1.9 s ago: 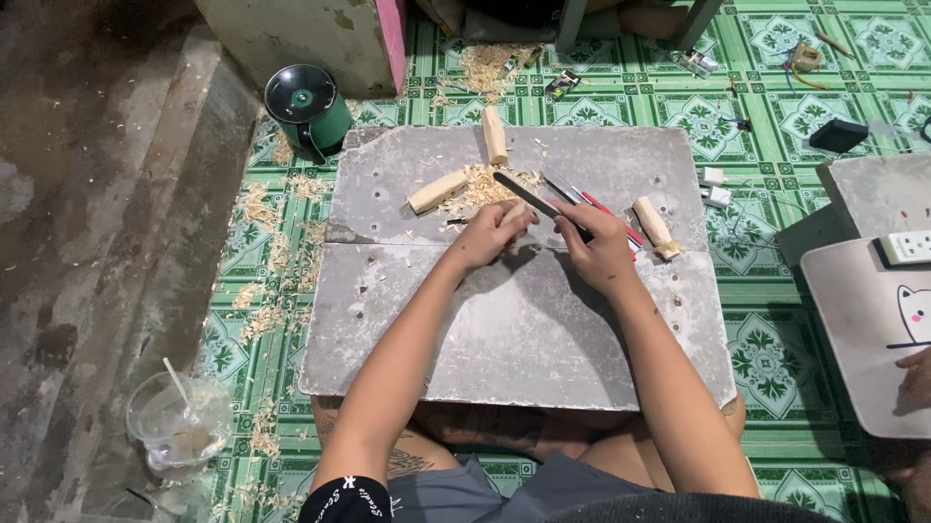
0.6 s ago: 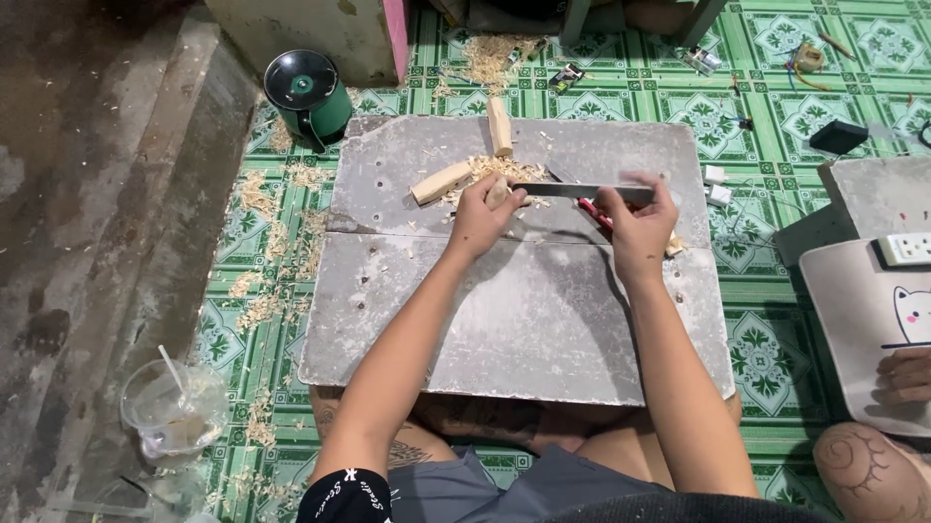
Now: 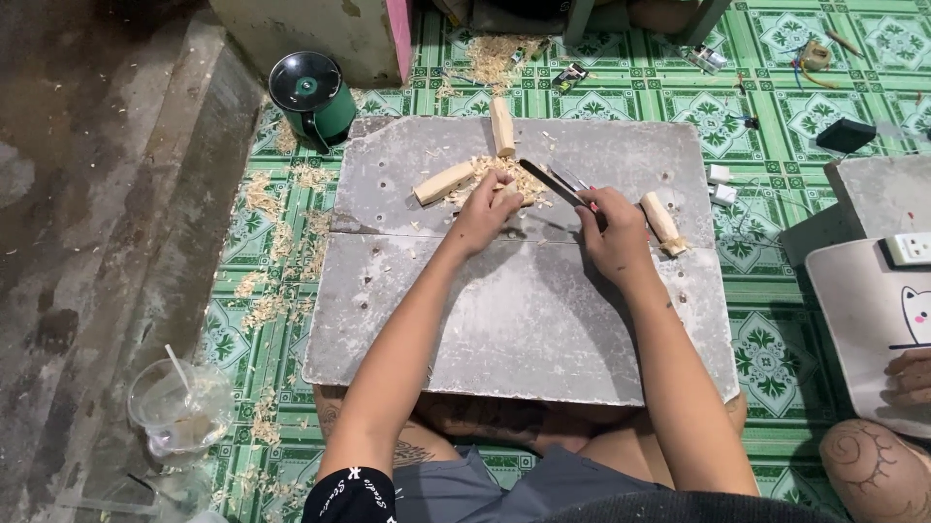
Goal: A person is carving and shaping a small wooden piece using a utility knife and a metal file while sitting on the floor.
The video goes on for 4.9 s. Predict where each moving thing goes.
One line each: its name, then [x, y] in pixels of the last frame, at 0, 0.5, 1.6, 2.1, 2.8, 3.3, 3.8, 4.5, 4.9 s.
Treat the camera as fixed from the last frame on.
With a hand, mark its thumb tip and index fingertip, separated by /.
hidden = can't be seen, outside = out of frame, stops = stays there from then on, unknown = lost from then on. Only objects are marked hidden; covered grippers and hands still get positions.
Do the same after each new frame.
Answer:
flat dark metal file: [561, 190] [557, 206] [551, 208] [543, 206] [548, 203] [551, 203] [545, 202] [548, 196] [548, 194]
small carved wooden piece: [502, 192] [522, 207] [523, 208] [531, 218] [531, 214] [527, 206] [515, 201] [528, 203] [536, 204]
left hand: [520, 195]/[514, 186] [536, 206]/[528, 227] [533, 211]/[531, 233] [545, 227]/[540, 248] [549, 225]/[537, 237] [544, 211]/[529, 228] [534, 203]/[521, 218] [535, 204]/[535, 210] [545, 208]/[538, 220]
right hand: [579, 203]/[574, 192] [570, 209]/[563, 211] [570, 217]/[560, 220] [558, 219]/[548, 220] [565, 215]/[551, 213] [571, 218]/[557, 215] [562, 222]/[550, 215] [558, 216]/[551, 198] [562, 216]/[555, 201]

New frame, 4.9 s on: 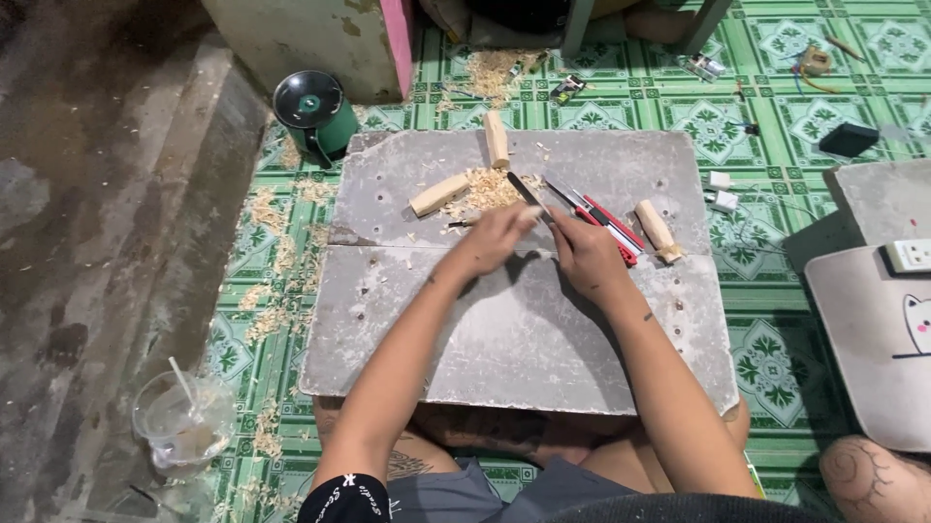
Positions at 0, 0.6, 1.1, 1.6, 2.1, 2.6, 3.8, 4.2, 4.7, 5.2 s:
small carved wooden piece: [527, 216] [525, 219] [523, 219] [526, 220] [520, 215] [537, 231] [510, 200] [512, 208] [515, 213] [519, 226]
left hand: [535, 219]/[530, 232] [535, 223]/[530, 240] [537, 221]/[528, 234] [538, 220]/[532, 242] [532, 220]/[526, 233] [548, 234]/[539, 241] [517, 205]/[529, 188] [521, 208]/[532, 201] [527, 215]/[532, 205] [531, 241]/[531, 239]

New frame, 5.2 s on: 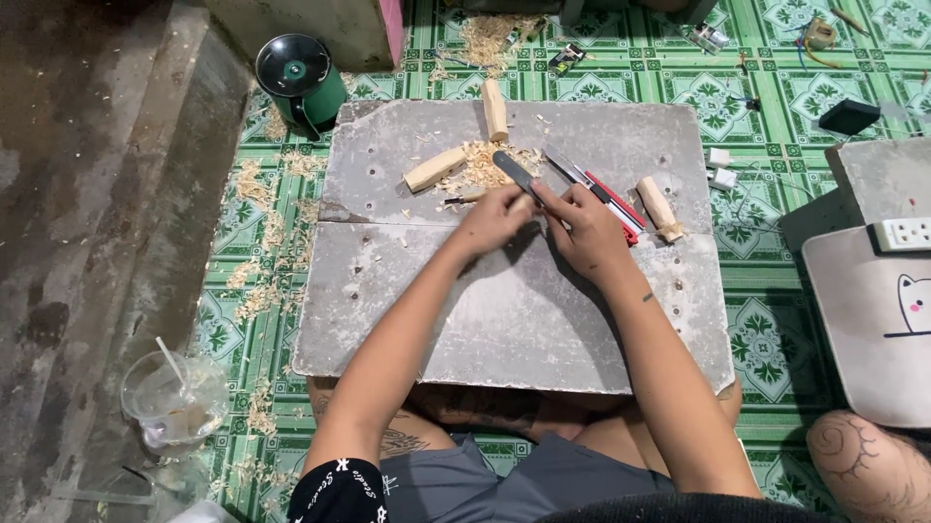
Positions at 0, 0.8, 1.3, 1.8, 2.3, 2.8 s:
flat dark metal file: [529, 186] [530, 179] [557, 162] [530, 183] [522, 177] [520, 181]
small carved wooden piece: [519, 202] [506, 190] [524, 194] [514, 194] [507, 191] [494, 185]
left hand: [532, 218]/[532, 216] [519, 201]/[519, 199] [528, 208]/[539, 185] [523, 203]/[522, 199] [528, 190]/[525, 195] [508, 187]/[510, 184]
right hand: [548, 213]/[533, 188] [546, 213]/[533, 185] [563, 193]/[556, 162] [541, 210]/[536, 185] [538, 215]/[525, 186] [540, 219]/[523, 190]

